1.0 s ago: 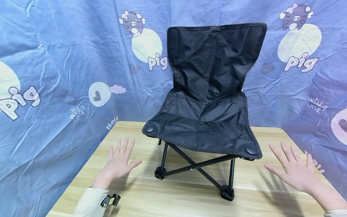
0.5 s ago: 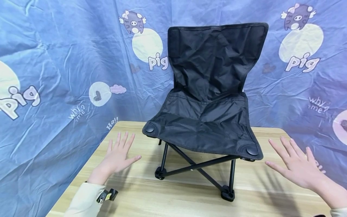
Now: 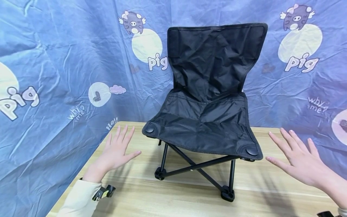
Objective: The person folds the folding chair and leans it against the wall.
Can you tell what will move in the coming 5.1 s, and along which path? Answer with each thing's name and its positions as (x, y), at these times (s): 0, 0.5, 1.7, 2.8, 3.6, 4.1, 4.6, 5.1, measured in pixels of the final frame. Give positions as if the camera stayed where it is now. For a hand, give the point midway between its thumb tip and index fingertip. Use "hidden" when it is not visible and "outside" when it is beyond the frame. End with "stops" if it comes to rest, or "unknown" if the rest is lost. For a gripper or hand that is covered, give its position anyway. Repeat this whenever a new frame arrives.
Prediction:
left hand: (139, 140) (140, 134) (149, 129) (151, 125) (153, 122) (157, 119) (160, 115) (165, 112)
right hand: (274, 146) (274, 142) (267, 151) (261, 149) (260, 143) (258, 136) (254, 129) (252, 124)

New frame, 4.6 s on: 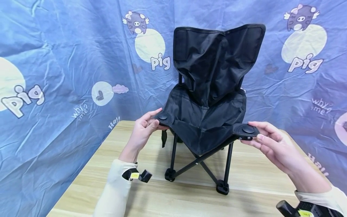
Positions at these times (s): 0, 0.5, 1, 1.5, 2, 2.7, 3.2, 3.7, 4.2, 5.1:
left hand: (163, 115) (168, 111) (171, 110) (173, 108) (176, 107) (183, 105) (187, 104) (191, 103) stops
right hand: (257, 130) (255, 125) (252, 122) (251, 119) (248, 117) (241, 115) (236, 113) (232, 112) (230, 111) (229, 110)

